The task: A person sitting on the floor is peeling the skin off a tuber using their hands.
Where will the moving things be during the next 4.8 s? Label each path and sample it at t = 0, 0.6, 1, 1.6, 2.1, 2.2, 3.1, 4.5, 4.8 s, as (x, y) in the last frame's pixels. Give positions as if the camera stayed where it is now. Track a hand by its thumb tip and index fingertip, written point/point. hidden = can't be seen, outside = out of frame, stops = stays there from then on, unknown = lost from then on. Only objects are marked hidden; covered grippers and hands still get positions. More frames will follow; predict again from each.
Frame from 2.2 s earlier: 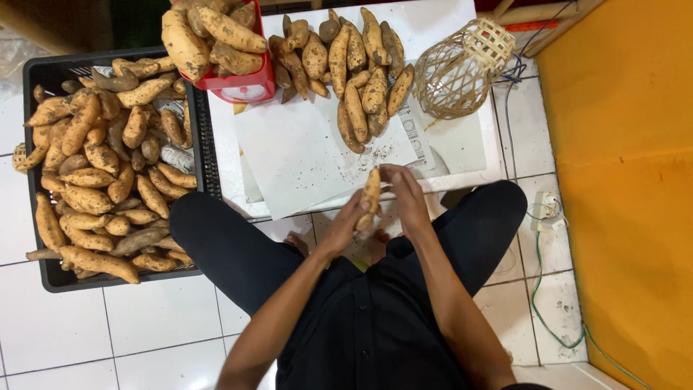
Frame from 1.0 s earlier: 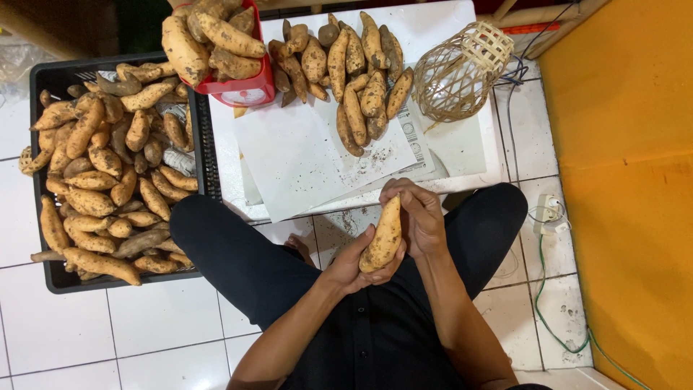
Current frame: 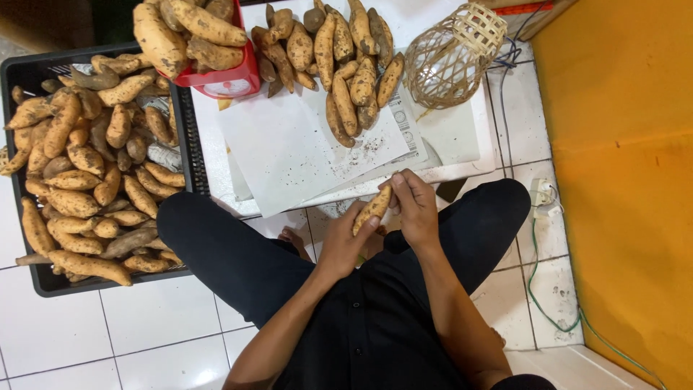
dirt-speckled tapered sweet potato: (371, 210) (369, 207) (365, 201) (365, 203) (380, 203) (377, 196) (377, 185) (383, 191) (387, 193)
left hand: (378, 216)/(376, 210) (366, 209)/(369, 209) (377, 213)/(362, 199) (347, 197)/(374, 203) (382, 214)/(384, 189) (378, 205)/(375, 182) (365, 190)/(379, 186) (393, 212)/(386, 205) (392, 213)/(391, 206)
right hand: (397, 176)/(380, 189) (396, 177)/(379, 185) (366, 200)/(361, 181) (352, 209)/(354, 163) (403, 163)/(374, 188) (379, 172)/(372, 176) (366, 180)/(370, 153) (390, 195)/(386, 169) (401, 198)/(395, 173)

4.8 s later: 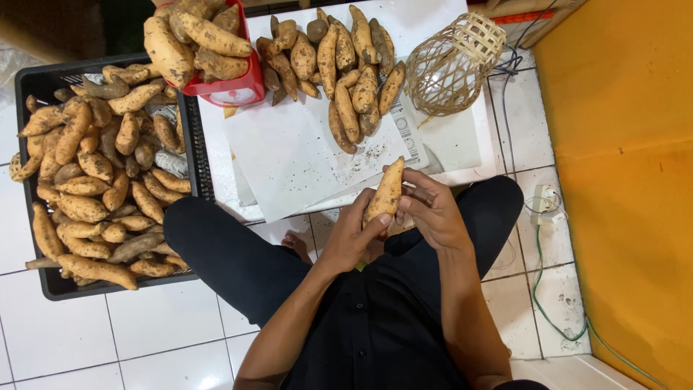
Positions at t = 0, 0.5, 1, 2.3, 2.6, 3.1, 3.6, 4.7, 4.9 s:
dirt-speckled tapered sweet potato: (386, 195) (387, 203) (396, 215) (377, 206) (376, 208) (379, 218) (369, 199) (387, 206) (374, 201)
left hand: (391, 215)/(390, 208) (395, 223)/(390, 209) (388, 226)/(410, 208) (358, 199)/(385, 202) (356, 200)/(389, 203) (365, 202)/(393, 212) (354, 195)/(370, 188) (382, 210)/(393, 193) (358, 195)/(385, 188)
right hand: (400, 201)/(394, 176) (408, 187)/(399, 182) (425, 180)/(416, 177) (411, 169)/(410, 164) (401, 172)/(387, 169) (442, 155)/(421, 186) (361, 212)/(366, 158) (410, 170)/(385, 176) (391, 184)/(375, 170)

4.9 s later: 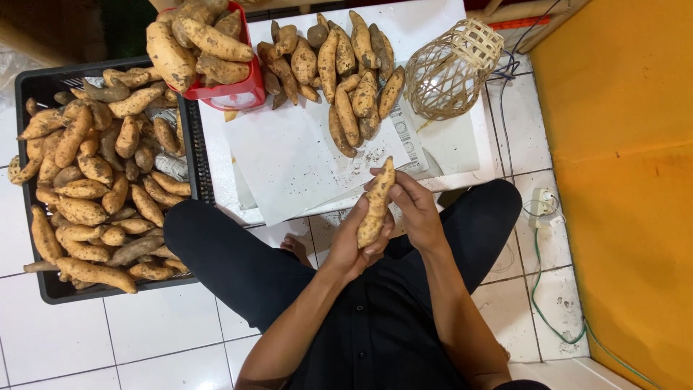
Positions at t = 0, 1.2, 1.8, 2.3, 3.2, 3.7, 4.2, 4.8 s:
dirt-speckled tapered sweet potato: (376, 204) (375, 201) (376, 201) (373, 198) (376, 196) (379, 193) (388, 201) (397, 214)
left hand: (360, 198)/(387, 190) (362, 199)/(386, 188) (366, 201)/(387, 191) (371, 203)/(379, 191) (379, 208)/(377, 185) (382, 213)/(381, 189) (391, 217)/(385, 202) (388, 213)/(401, 222)
right hand: (393, 187)/(377, 173) (388, 187)/(388, 179) (405, 179)/(397, 194) (391, 184)/(389, 185) (373, 204)/(375, 167) (393, 186)/(379, 180) (414, 175)/(399, 204) (418, 171)/(402, 186)

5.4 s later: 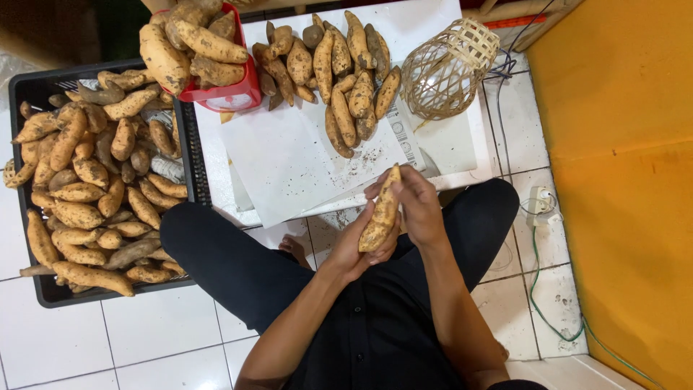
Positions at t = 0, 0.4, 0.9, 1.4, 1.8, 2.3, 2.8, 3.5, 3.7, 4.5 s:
dirt-speckled tapered sweet potato: (381, 211) (404, 208) (393, 195) (393, 196) (388, 196) (390, 199) (366, 191) (345, 189) (361, 199) (365, 216)
left hand: (365, 199)/(399, 222) (393, 215)/(407, 210) (391, 215)/(393, 204) (397, 225)/(386, 203) (385, 217)/(380, 200) (399, 214)/(383, 202) (359, 180)/(368, 170) (337, 183)/(342, 164) (363, 188)/(353, 178) (363, 232)/(378, 211)
right hand: (393, 182)/(381, 178) (430, 163)/(407, 181) (384, 190)/(386, 164) (375, 205)/(388, 155) (394, 212)/(391, 161) (407, 171)/(391, 201) (369, 204)/(376, 159) (350, 213)/(349, 171) (366, 213)/(366, 182) (384, 227)/(370, 211)

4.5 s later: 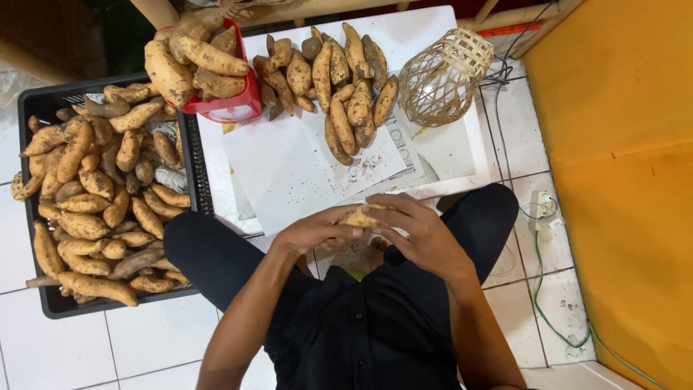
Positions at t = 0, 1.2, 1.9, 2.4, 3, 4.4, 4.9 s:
dirt-speckled tapered sweet potato: (361, 218) (385, 196) (358, 216) (354, 211) (380, 212) (339, 194) (355, 196)
left hand: (359, 233)/(375, 214) (382, 194)/(385, 173) (361, 194)/(366, 200) (350, 178)/(362, 174) (386, 215)/(393, 182) (345, 191)/(349, 176) (345, 198)/(357, 182)
right hand: (379, 227)/(364, 211) (358, 222)/(369, 173) (378, 211)/(352, 225) (369, 201)/(343, 221) (399, 200)/(374, 240) (363, 214)/(366, 239) (358, 216)/(357, 173)

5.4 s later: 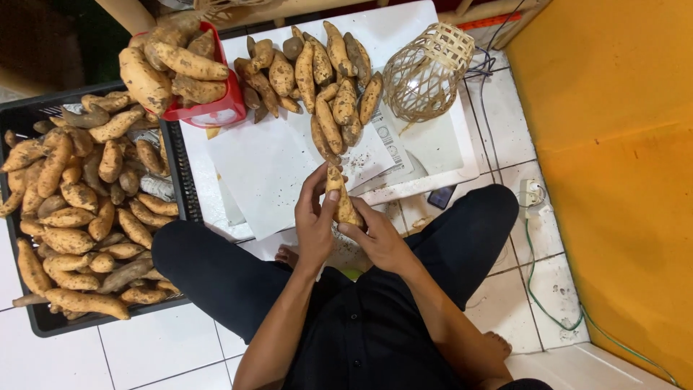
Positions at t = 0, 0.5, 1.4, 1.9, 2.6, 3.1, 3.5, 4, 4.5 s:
dirt-speckled tapered sweet potato: (340, 198) (342, 232) (344, 210) (350, 209) (350, 196) (348, 209) (358, 186) (345, 185) (354, 187)
left hand: (335, 193)/(328, 164) (330, 242)/(335, 238) (318, 175)/(338, 186) (348, 201)/(375, 197) (350, 199)/(363, 189) (333, 164)/(348, 169) (368, 196)/(373, 183) (351, 179)/(347, 172) (346, 173)/(361, 165)
right hand: (346, 225)/(338, 201) (378, 214)/(349, 243) (346, 225)/(342, 210) (371, 217)/(347, 205) (373, 209)/(350, 207) (366, 216)/(337, 218) (380, 201)/(359, 200) (361, 205)/(353, 185) (365, 203)/(352, 201)

